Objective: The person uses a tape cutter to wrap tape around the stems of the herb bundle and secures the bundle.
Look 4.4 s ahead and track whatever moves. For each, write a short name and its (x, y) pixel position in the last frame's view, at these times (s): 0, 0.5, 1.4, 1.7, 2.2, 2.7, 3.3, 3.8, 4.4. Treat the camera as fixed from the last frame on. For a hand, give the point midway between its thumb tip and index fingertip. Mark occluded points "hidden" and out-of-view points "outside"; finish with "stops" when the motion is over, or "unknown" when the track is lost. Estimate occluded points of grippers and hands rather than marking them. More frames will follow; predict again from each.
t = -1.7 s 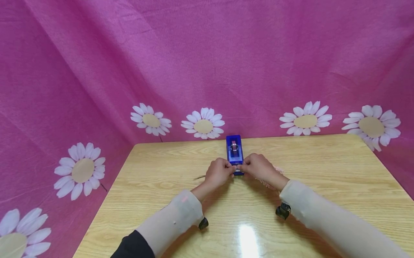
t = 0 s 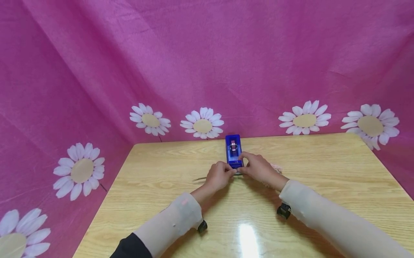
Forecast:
pink and green dried herb bundle: (239, 173) (238, 175) (238, 176) (237, 177) (237, 179) (233, 184) (219, 184) (205, 176) (193, 168)
left hand: (236, 171) (236, 172) (237, 174) (237, 175) (237, 177) (231, 182) (216, 183) (205, 177) (198, 167)

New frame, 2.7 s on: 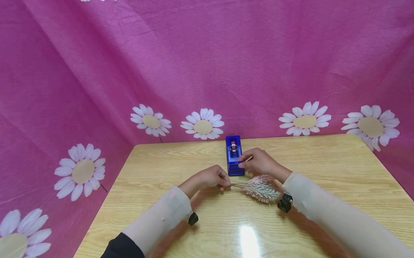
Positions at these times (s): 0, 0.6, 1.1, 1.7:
pink and green dried herb bundle: (234, 185) (219, 185) (205, 176) (194, 169)
left hand: (231, 183) (216, 184) (205, 178) (198, 168)

